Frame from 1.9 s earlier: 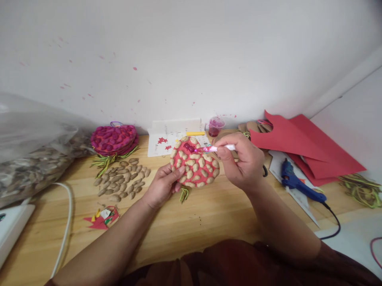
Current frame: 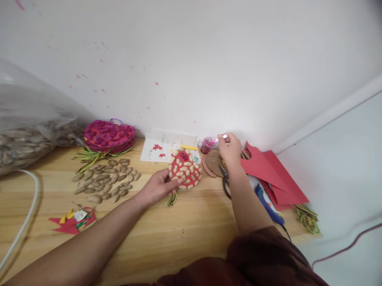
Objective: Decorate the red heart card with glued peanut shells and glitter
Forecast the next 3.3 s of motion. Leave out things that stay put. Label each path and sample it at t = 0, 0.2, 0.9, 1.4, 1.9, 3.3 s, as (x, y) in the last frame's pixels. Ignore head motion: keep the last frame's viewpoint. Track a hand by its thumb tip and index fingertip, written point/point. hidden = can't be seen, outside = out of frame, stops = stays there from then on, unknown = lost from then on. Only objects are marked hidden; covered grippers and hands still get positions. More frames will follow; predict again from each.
white paintbrush with pink tip: (219, 140) (214, 141) (217, 140) (211, 161) (211, 166) (211, 169)
right hand: (220, 135)/(221, 139) (212, 138)/(213, 142) (218, 137)/(218, 140) (222, 157)/(219, 156) (216, 168)/(215, 163) (216, 173)/(215, 168)

